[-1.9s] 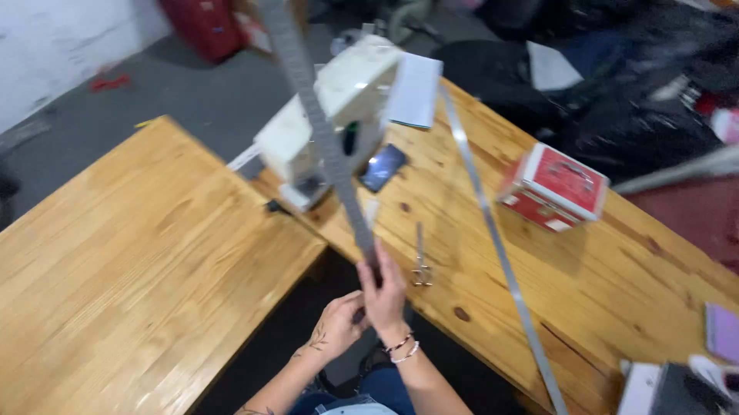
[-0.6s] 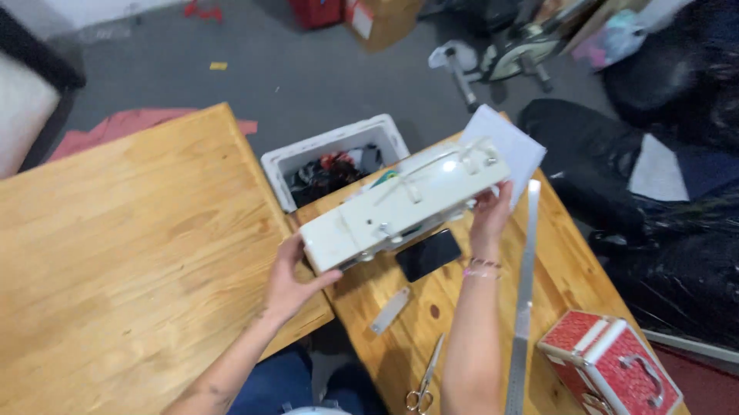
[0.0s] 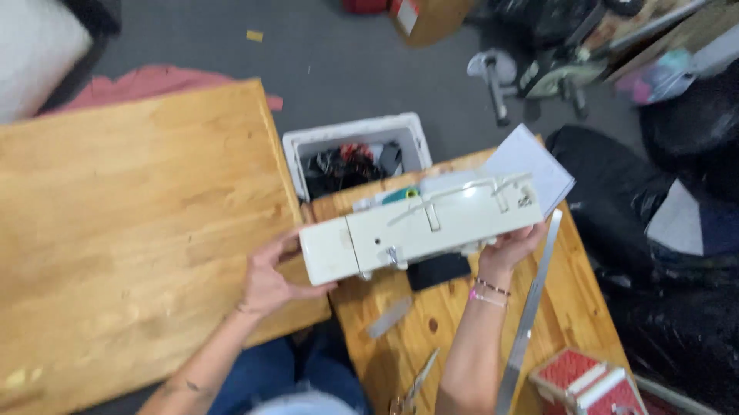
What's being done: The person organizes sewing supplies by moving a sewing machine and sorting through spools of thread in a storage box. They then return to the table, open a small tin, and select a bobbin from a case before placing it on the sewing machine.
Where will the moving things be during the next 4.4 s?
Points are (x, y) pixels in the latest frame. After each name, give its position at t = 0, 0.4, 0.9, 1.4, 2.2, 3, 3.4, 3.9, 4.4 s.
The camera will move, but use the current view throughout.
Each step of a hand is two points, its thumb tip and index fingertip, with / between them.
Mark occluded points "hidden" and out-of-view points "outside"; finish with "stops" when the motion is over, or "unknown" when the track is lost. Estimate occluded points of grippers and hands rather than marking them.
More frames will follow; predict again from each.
white sewing machine: (421, 227) (277, 282) (95, 339) (134, 331) stops
teal thread spool with yellow core: (401, 195) (287, 231) (115, 285) (135, 288) (122, 291) (177, 268) (187, 231) (190, 234) (217, 338)
left hand: (335, 290)/(313, 229) (175, 352)/(156, 282) outside (24, 411)/(11, 342) (66, 294)/(79, 263) (185, 289)/(214, 242) (191, 251)/(201, 227) (153, 271)/(157, 184) outside/(24, 351)
right hand: (540, 217)/(521, 201) (445, 259)/(432, 230) (299, 291)/(281, 278) (312, 292)/(297, 278) (200, 339)/(213, 359) (334, 256)/(349, 256) (353, 281)/(371, 272) (212, 261)/(237, 215) (198, 361)/(225, 302)

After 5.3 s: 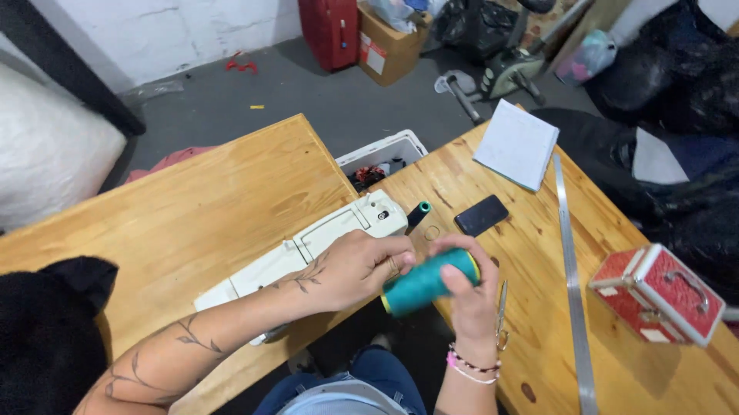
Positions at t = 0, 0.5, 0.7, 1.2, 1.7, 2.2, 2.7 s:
teal thread spool with yellow core: (430, 282) (511, 294) (513, 258) (529, 308) (521, 267) (505, 246) (507, 257)
left hand: (410, 257)/(402, 275) (495, 273)/(488, 289) (503, 285)/(497, 300) (505, 286)/(503, 297) (501, 284)/(500, 302) (485, 270)/(483, 268) (443, 207)/(426, 213)
right hand: (444, 268)/(438, 248) (537, 269)/(508, 254) (521, 259)/(532, 244) (542, 282)/(526, 278) (556, 262)/(542, 248) (538, 243)/(524, 238) (514, 260)/(513, 249)

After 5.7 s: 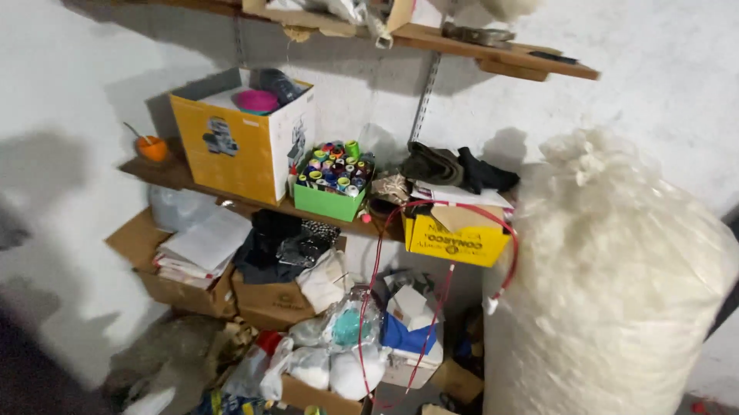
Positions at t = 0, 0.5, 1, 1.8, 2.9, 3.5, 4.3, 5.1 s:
teal thread spool with yellow core: hidden (371, 230) (368, 167) (311, 194) (326, 148) (310, 138) stops
navy thread spool with green core: hidden (347, 218) (303, 269) (295, 209) (286, 239) (285, 235) (369, 127) (328, 151)

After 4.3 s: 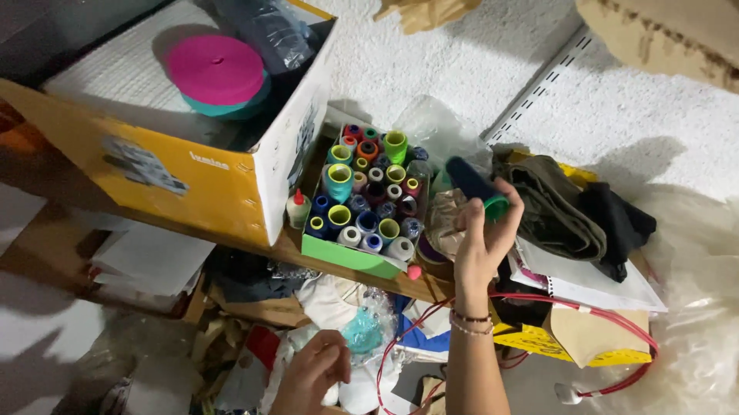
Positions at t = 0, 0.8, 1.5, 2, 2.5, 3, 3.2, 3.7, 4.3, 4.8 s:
navy thread spool with green core: (476, 188) (376, 209) (394, 196) (340, 203) stops
plastic-wrapped black thread spool: (418, 154) (418, 154) (418, 154) (418, 154) (418, 154) (418, 154) (418, 154) (418, 154) (435, 140) (455, 123)
left hand: (337, 343)/(346, 343) (316, 334)/(323, 339) (314, 336)/(322, 342) (317, 333)/(321, 340) (371, 348)/(375, 343) (368, 368)/(372, 364) (362, 364)/(369, 361) (358, 380)/(364, 375) (338, 385)/(344, 384) (352, 380)/(356, 377)
right hand: (479, 202)/(493, 188) (388, 217)/(394, 189) (394, 201)/(417, 177) (389, 216)/(394, 203) (395, 251)/(392, 242) (396, 250)/(392, 243) (395, 226)/(394, 216) (360, 205)/(366, 207) (403, 164)/(416, 164) (443, 116)/(466, 111)

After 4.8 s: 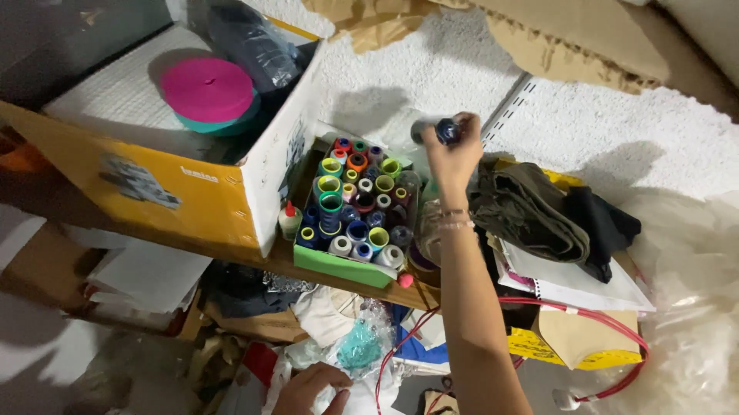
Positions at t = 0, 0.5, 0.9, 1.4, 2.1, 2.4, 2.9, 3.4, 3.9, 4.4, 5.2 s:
teal thread spool with yellow core: (327, 187) (327, 187) (327, 187) (327, 187) (327, 187) (327, 187) (327, 187) (327, 187) (327, 187) (376, 171) (430, 154)
navy thread spool with green core: (330, 213) (330, 213) (356, 191) (442, 145) (411, 133) (406, 135) (396, 165) (390, 162) (392, 150) (431, 149) (498, 149)
plastic-wrapped black thread spool: (439, 133) (299, 301) (305, 347) (295, 364) (295, 369) (292, 365) (293, 366) (296, 367) (305, 364) (353, 206) (405, 156)
lime green thread spool: (390, 168) (390, 168) (390, 168) (390, 168) hidden hidden hidden hidden hidden (407, 169) (486, 140)
left hand: (347, 387)/(351, 384) (291, 289)/(302, 277) (306, 330)/(310, 325) (313, 350)/(307, 340) (315, 359)/(310, 360) (312, 350)/(302, 350) (313, 356)/(306, 357) (315, 365)/(311, 353) (328, 356)/(319, 353) (358, 221)/(338, 199) (425, 142)/(412, 154)
right hand: (427, 127)/(449, 122) (344, 259)/(349, 258) (339, 208)/(350, 209) (434, 144)/(439, 138) (401, 134)/(410, 135) (399, 138)/(402, 143) (399, 172)/(393, 163) (392, 173)/(383, 160) (377, 154)/(385, 136) (397, 169)/(416, 163) (475, 144)/(493, 134)

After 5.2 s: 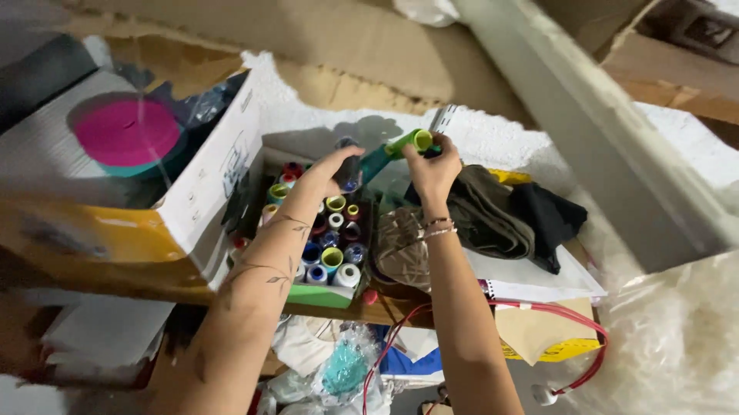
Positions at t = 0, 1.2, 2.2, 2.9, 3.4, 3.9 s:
teal thread spool with yellow core: (374, 163) hidden hidden hidden (352, 188) (352, 188)
navy thread spool with green core: (432, 150) hidden (368, 174) (345, 173) (284, 202) hidden
plastic-wrapped black thread spool: (348, 167) (324, 162) (309, 161) (244, 380) (253, 414) outside
lime green thread spool: (410, 143) (344, 171) (328, 175) stops
left hand: (367, 151)/(358, 164) (347, 165)/(324, 156) (331, 163)/(311, 157) (273, 368)/(266, 365) (282, 405)/(269, 393) outside/(279, 412)
right hand: (410, 148)/(427, 137) (338, 179)/(341, 162) (355, 173)/(370, 162) (338, 191)/(351, 169) (283, 218)/(279, 179) (293, 224)/(285, 206)

